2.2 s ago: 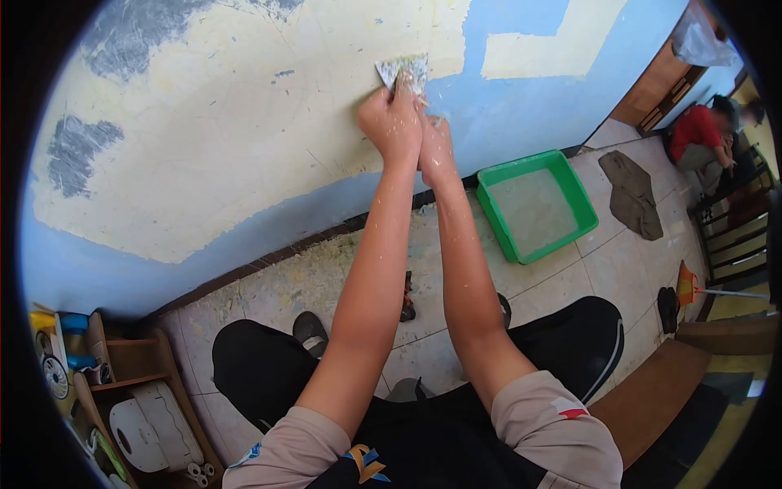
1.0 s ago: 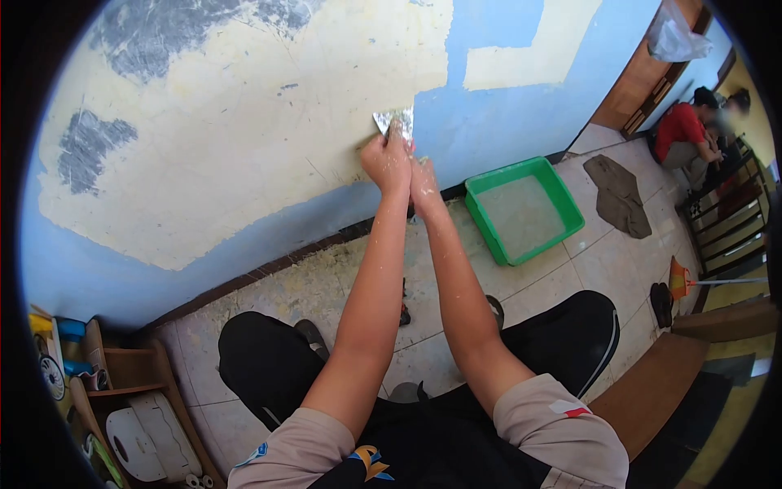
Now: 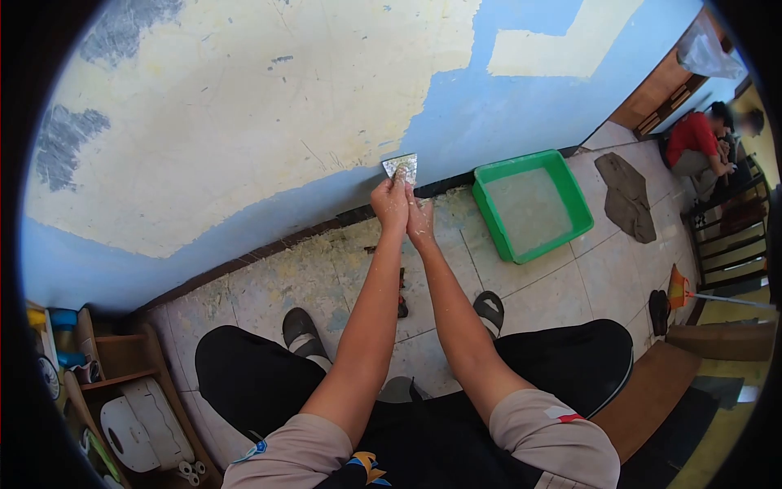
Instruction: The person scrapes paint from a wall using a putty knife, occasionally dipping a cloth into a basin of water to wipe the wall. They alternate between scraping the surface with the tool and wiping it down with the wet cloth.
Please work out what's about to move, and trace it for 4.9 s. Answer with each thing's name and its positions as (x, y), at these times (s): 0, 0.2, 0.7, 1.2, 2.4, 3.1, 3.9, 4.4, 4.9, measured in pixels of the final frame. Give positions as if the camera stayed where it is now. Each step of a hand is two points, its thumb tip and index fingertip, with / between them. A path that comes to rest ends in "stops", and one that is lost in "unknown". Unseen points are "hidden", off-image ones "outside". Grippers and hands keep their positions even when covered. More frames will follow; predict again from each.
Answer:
metal putty knife with wooden handle: (402, 171) (406, 171) (406, 169) (388, 177) (398, 172) (396, 174) (397, 152) (392, 171) (389, 171)
left hand: (399, 171)/(405, 182) (401, 171)/(409, 180) (401, 165)/(409, 175) (385, 178)/(396, 191) (393, 170)/(408, 185) (392, 170)/(401, 181) (393, 147)/(403, 165) (390, 168)/(398, 186) (387, 162)/(397, 178)
right hand: (405, 183)/(399, 201) (408, 181)/(401, 204) (408, 180)/(401, 197) (393, 191)/(391, 216) (401, 185)/(399, 208) (398, 185)/(393, 210) (397, 169)/(392, 194) (399, 184)/(390, 212) (392, 182)/(386, 207)

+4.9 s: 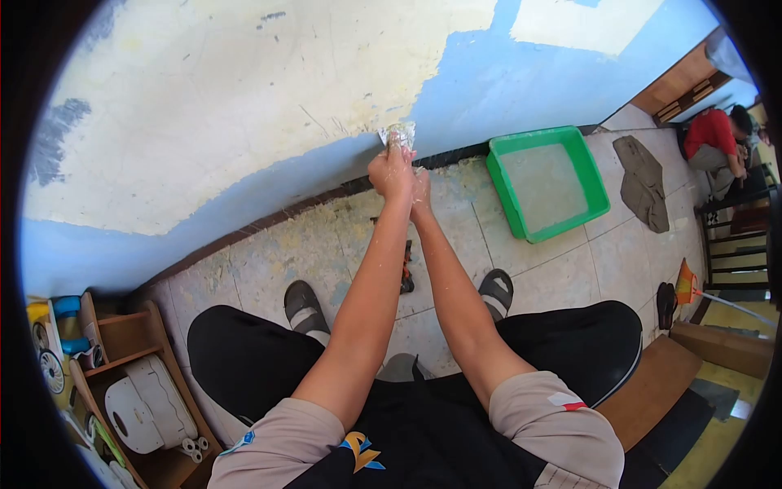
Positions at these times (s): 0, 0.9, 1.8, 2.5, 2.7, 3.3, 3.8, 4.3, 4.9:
metal putty knife with wooden handle: (398, 138) (401, 133) (379, 206) (353, 217) (352, 240) (338, 246) (376, 234) (391, 227) (399, 208)
dark gray and red cloth: (407, 270) (407, 270) (407, 270) (407, 270) (407, 270) (423, 254) (530, 201) (526, 197) (416, 195)
left hand: (396, 129)/(407, 146) (398, 128)/(406, 146) (326, 224)/(331, 223) (341, 222)/(344, 218) (345, 229)/(354, 227) (325, 227)/(340, 235) (366, 215)/(376, 219) (390, 209)/(396, 213) (417, 224)/(400, 198)
right hand: (401, 150)/(395, 177) (405, 145)/(397, 166) (389, 213)/(407, 213) (369, 241)/(378, 246) (352, 267)/(354, 258) (411, 266)/(406, 246) (518, 203)/(529, 193) (516, 200)/(525, 190) (415, 184)/(421, 171)

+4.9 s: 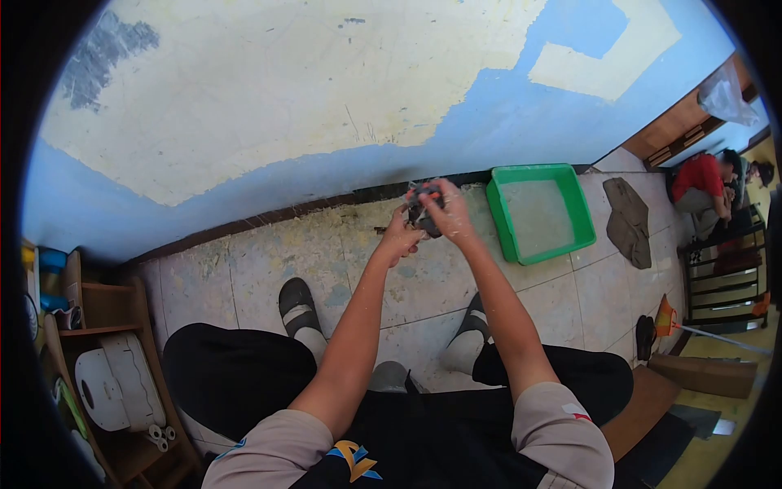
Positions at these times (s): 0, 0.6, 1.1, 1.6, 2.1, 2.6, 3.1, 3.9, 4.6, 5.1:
metal putty knife with wooden handle: (408, 218) (400, 218) (395, 239) (365, 219) (369, 201) (400, 197) (387, 206) (419, 187) (428, 187) (434, 167)
dark gray and red cloth: (424, 208) (419, 229) (446, 206) (533, 216) stops
left hand: (424, 233)/(409, 209) (405, 248)/(393, 218) (399, 266)/(387, 244) (380, 236)/(368, 228) (374, 207)/(384, 208) (383, 200)/(390, 204) (390, 210)/(398, 214) (408, 187)/(409, 189) (421, 183)/(417, 183) (434, 162)/(434, 169)
right hand: (428, 196)/(434, 185) (425, 211)/(417, 212) (454, 190)/(442, 192) (533, 199)/(547, 193) (389, 217)/(388, 230) (401, 207)/(393, 223) (396, 211)/(385, 236) (417, 199)/(409, 216) (427, 198)/(421, 218) (437, 179)/(427, 200)

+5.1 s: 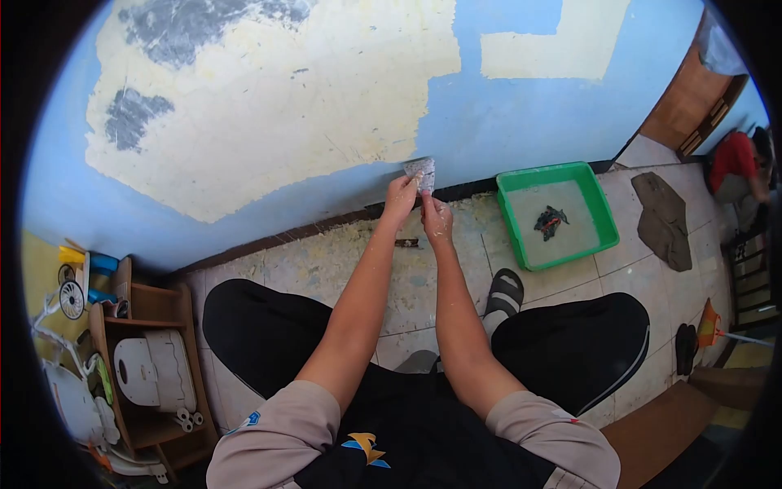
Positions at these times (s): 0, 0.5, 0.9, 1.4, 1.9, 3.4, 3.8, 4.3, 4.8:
metal putty knife with wooden handle: (423, 178) (426, 173) (426, 171) (424, 170) (426, 168) (427, 165) (428, 164) (426, 149) (429, 163)
left hand: (421, 174)/(424, 180) (421, 165)/(428, 172) (421, 163)/(429, 171) (421, 163)/(426, 168) (421, 159)/(428, 165) (423, 155)/(430, 160) (423, 159)/(431, 161) (421, 145)/(429, 147) (423, 160)/(433, 163)
right hand: (425, 190)/(420, 210) (427, 184)/(424, 204) (427, 185)/(423, 202) (426, 181)/(414, 199) (426, 180)/(418, 200) (434, 181)/(428, 198) (432, 177)/(425, 199) (430, 165)/(423, 182) (433, 177)/(425, 197)

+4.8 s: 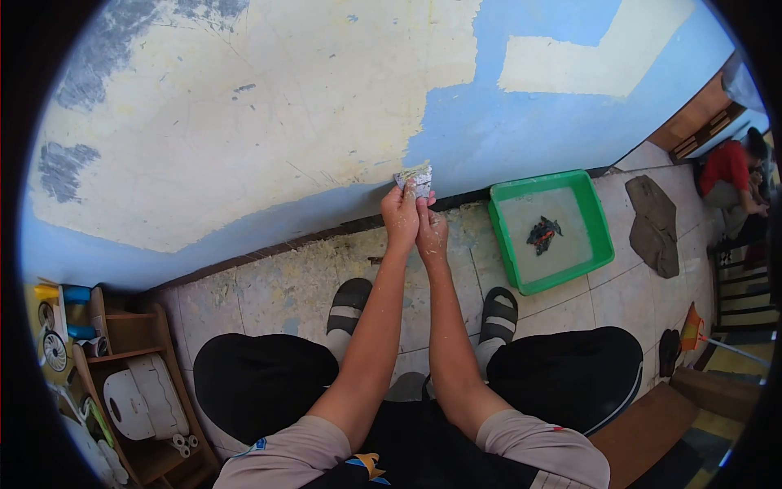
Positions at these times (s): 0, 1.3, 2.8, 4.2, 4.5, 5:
metal putty knife with wooden handle: (417, 182) (421, 166) (418, 183) stops
left hand: (411, 180)/(422, 182) (417, 168)/(426, 174) (416, 206)/(428, 213) (419, 201)/(432, 198) (415, 202)/(428, 207) (420, 201)/(436, 203)
right hand: (422, 198)/(411, 220) (427, 182)/(408, 204) (420, 178)/(414, 195) (422, 172)/(418, 190) (418, 173)/(412, 193) (421, 173)/(420, 191)

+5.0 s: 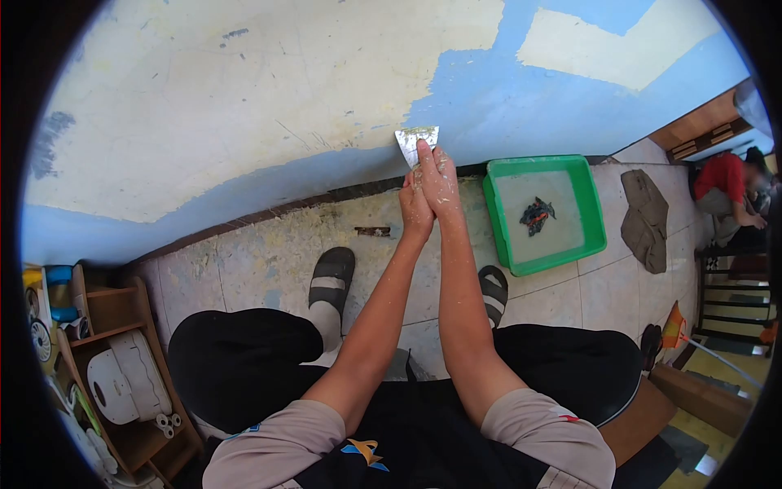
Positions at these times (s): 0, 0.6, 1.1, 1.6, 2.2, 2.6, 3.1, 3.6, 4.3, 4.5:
metal putty knife with wooden handle: (415, 147) (416, 134) (380, 140) (385, 138) (390, 142) (380, 143) (393, 145) (384, 152) (396, 146) (391, 149)
left hand: (417, 171)/(433, 173) (398, 160)/(389, 174) (365, 164)/(346, 176) (374, 159)/(355, 172) (379, 161)/(357, 176) (371, 163)/(352, 179) (376, 169)/(359, 190) (367, 172)/(351, 189) (371, 165)/(355, 180) (368, 167)/(355, 183)
right hand: (421, 141)/(417, 160) (424, 135)/(399, 151) (390, 145)/(360, 154) (399, 144)/(367, 147) (398, 147)/(369, 156) (387, 148)/(361, 157) (401, 154)/(400, 159) (373, 154)/(393, 141) (382, 145)/(398, 138) (378, 146)/(392, 142)

